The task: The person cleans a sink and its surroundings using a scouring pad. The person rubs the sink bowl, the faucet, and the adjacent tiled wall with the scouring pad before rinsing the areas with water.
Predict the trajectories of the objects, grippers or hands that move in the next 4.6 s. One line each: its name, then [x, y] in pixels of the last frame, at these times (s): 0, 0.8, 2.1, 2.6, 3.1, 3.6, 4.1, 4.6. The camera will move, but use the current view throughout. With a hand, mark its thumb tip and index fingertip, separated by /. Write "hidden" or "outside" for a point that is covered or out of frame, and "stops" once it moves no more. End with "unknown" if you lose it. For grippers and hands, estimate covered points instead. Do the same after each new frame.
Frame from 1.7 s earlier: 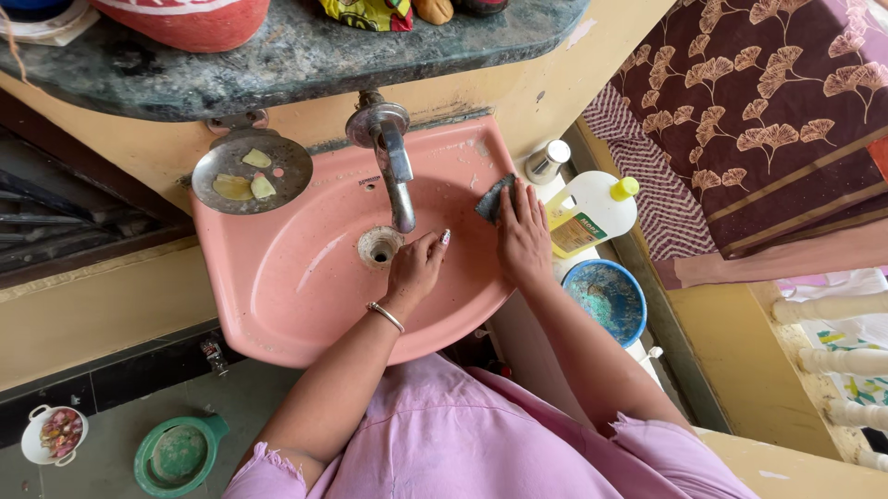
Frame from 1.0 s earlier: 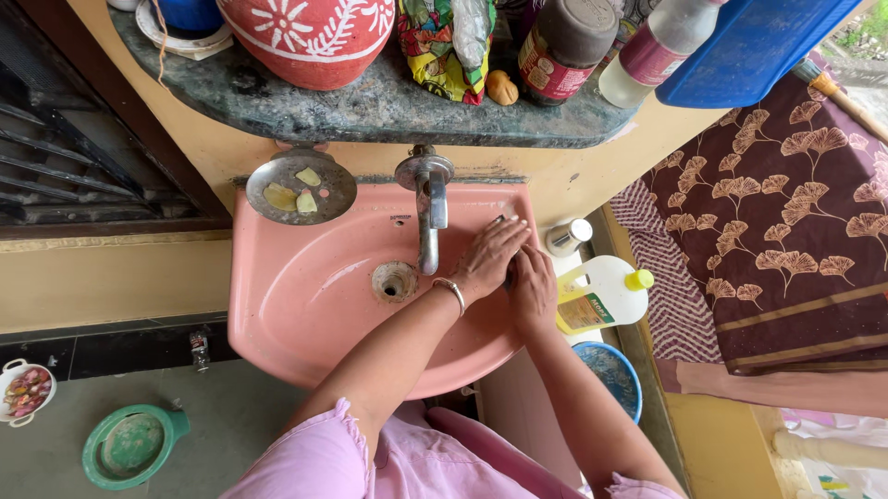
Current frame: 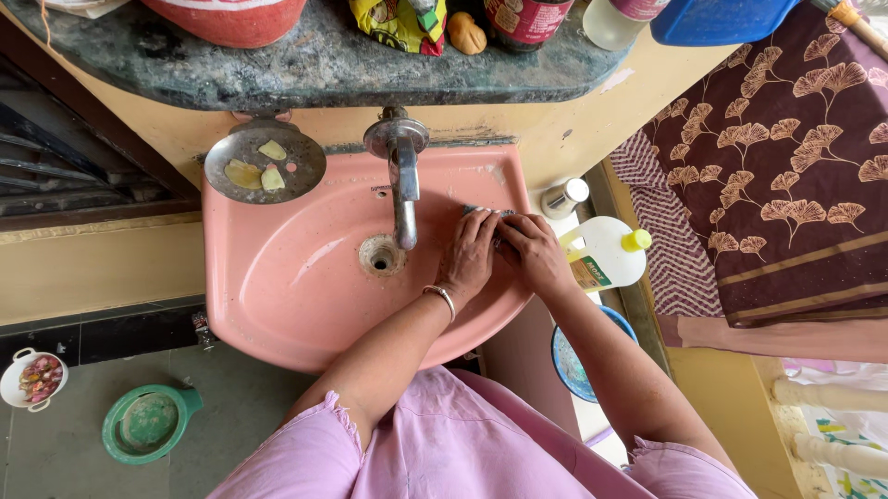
grey-blue scouring pad: [495, 225] hidden hidden [465, 348] [403, 341] [339, 333] [272, 325] [337, 344]
left hand: [490, 240]/[497, 211] [484, 322]/[478, 302] [394, 365]/[356, 342] [500, 362]/[446, 325] [478, 374]/[425, 330] [377, 380]/[339, 327] [289, 352]/[264, 312] [367, 355]/[328, 328]
right hand: [501, 246]/[497, 222] [480, 314]/[478, 300] [363, 385]/[365, 347] [457, 364]/[453, 332] [435, 359]/[431, 333] [343, 360]/[348, 330] [283, 345]/[289, 315] [327, 366]/[337, 327]

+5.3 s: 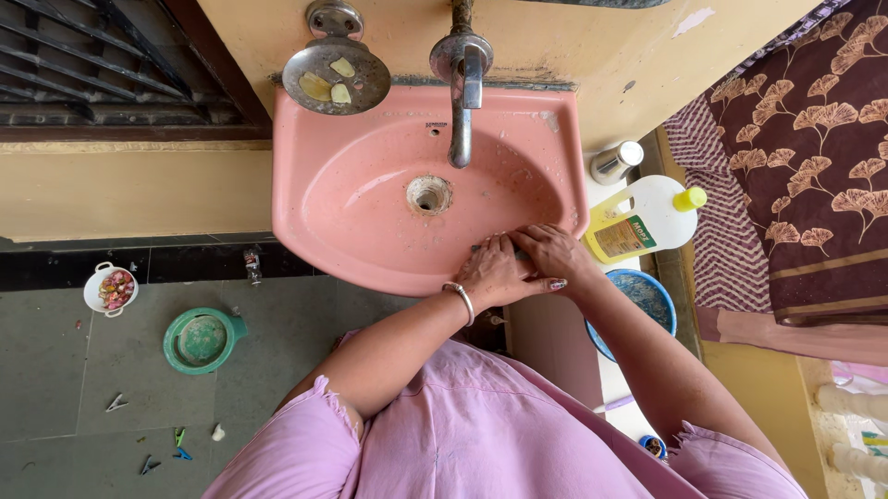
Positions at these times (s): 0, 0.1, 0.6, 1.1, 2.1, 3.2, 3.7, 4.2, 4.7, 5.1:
grey-blue scouring pad: [520, 255] [525, 252] [450, 266] [321, 227] hidden hidden [322, 217] [481, 265] [490, 273] [376, 263]
left hand: [554, 292]/[517, 245] [562, 290]/[511, 228] [454, 310]/[441, 252] [333, 279]/[324, 231] [481, 311]/[479, 279] [386, 283]/[387, 254] [343, 273]/[342, 211] [477, 308]/[467, 253] [487, 300]/[480, 262] [380, 277]/[371, 247]
right hand: [526, 278]/[509, 234] [532, 278]/[520, 230] [456, 292]/[452, 247] [338, 290]/[347, 224] [491, 287]/[480, 249] [414, 302]/[405, 253] [361, 293]/[354, 214] [485, 298]/[480, 246] [496, 296]/[490, 251] [396, 286]/[385, 241]

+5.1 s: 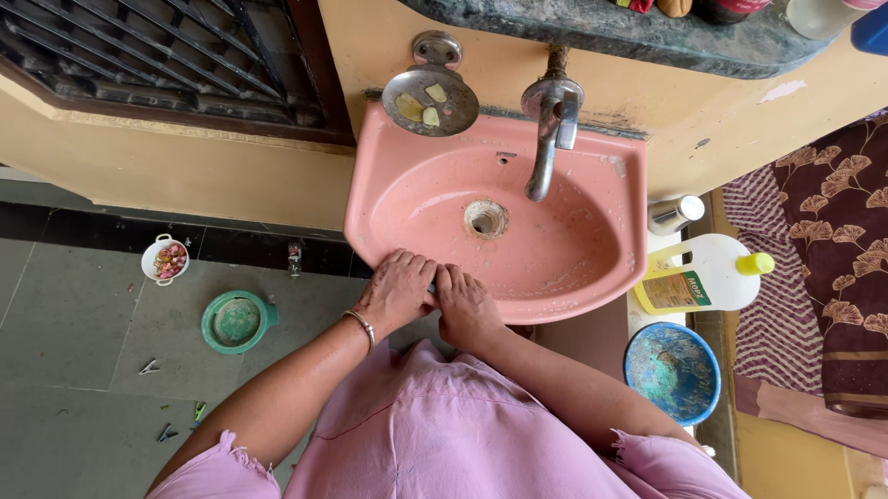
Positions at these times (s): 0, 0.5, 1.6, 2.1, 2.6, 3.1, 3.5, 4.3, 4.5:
grey-blue scouring pad: [431, 287] [416, 272] [600, 295] [596, 290] [570, 292] [461, 295] [466, 291] [470, 241] [473, 244]
left hand: [433, 301]/[428, 271] [402, 298]/[407, 256] [595, 334]/[586, 274] [589, 337]/[580, 272] [552, 319]/[560, 292] [466, 311]/[450, 283] [453, 275]/[459, 276] [458, 229]/[463, 222] [459, 227]/[463, 217]
right hand: [446, 312]/[442, 267] [414, 308]/[424, 256] [619, 312]/[599, 263] [602, 290]/[596, 268] [576, 288]/[571, 287] [471, 289]/[464, 276] [480, 291]/[473, 283] [475, 242]/[472, 227] [474, 242]/[473, 231]

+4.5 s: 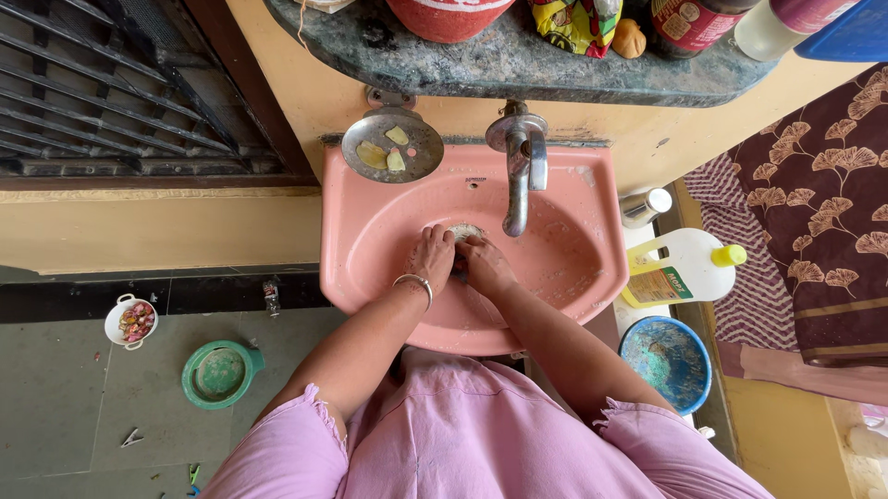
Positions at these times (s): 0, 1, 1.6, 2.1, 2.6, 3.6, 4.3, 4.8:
grey-blue scouring pad: [459, 266] [485, 321] [443, 265] [449, 249] [470, 298] [451, 277] [431, 234] [465, 288]
left hand: [443, 250]/[445, 239] [472, 317]/[459, 320] [426, 251]/[425, 255] [431, 237]/[429, 240] [446, 288]/[441, 285] [429, 281]/[425, 284] [411, 233]/[411, 236] [444, 280]/[439, 280]
right hand: [460, 264]/[458, 253] [485, 327]/[478, 311] [449, 274]/[449, 254] [451, 250]/[456, 240] [475, 306]/[472, 285] [456, 285]/[449, 267] [436, 233]/[433, 226] [470, 296]/[465, 278]

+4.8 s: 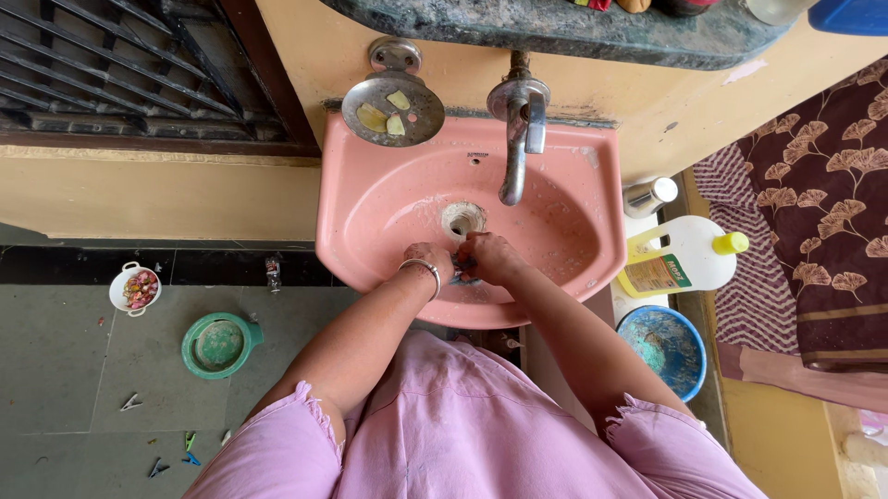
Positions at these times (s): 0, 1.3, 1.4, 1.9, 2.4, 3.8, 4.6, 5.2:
grey-blue scouring pad: [463, 270] [482, 258] [482, 255] [482, 256] [494, 298] [473, 280] [524, 275] [495, 215]
left hand: [442, 262]/[438, 262] [461, 255]/[459, 260] [461, 254]/[457, 259] [463, 248]/[461, 250] [483, 294]/[468, 297] [463, 283]/[449, 271] [518, 278]/[512, 277] [487, 198]/[485, 207]
right hand: [468, 278]/[464, 260] [490, 261]/[485, 245] [492, 255]/[484, 243] [491, 261]/[484, 248] [506, 301]/[502, 288] [483, 286]/[484, 267] [542, 273]/[538, 264] [512, 207]/[506, 199]

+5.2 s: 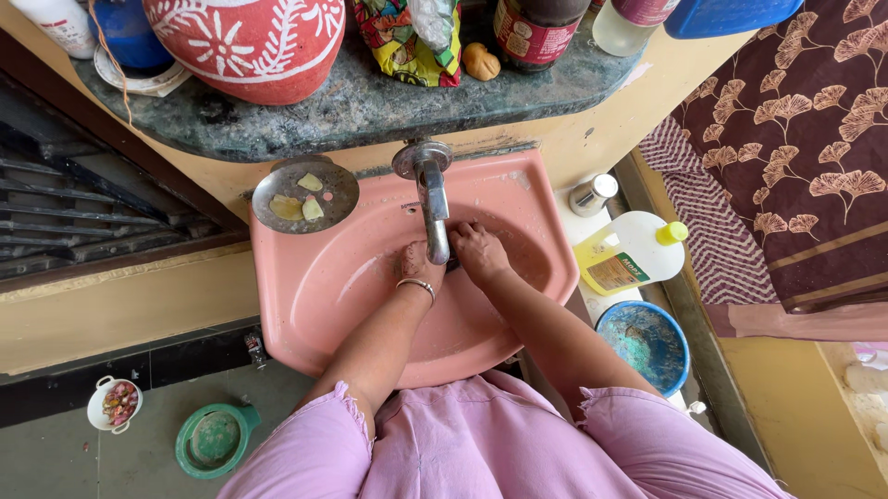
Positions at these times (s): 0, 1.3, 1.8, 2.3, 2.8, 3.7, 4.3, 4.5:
grey-blue scouring pad: [451, 258] [517, 275] [468, 244] [506, 285] [519, 307] [461, 263] [517, 280] [518, 282]
left hand: [439, 244]/[440, 251] [515, 266]/[507, 267] [459, 234]/[449, 232] [506, 270]/[489, 276] [517, 306]/[512, 303] [447, 234]/[444, 242] [503, 287]/[495, 285] [508, 291]/[496, 288]
right hand: [465, 246]/[458, 239] [533, 260]/[524, 256] [481, 225]/[469, 223] [516, 256]/[513, 257] [534, 305]/[537, 288] [465, 239]/[455, 234] [568, 245]/[565, 234] [584, 241]/[584, 238]

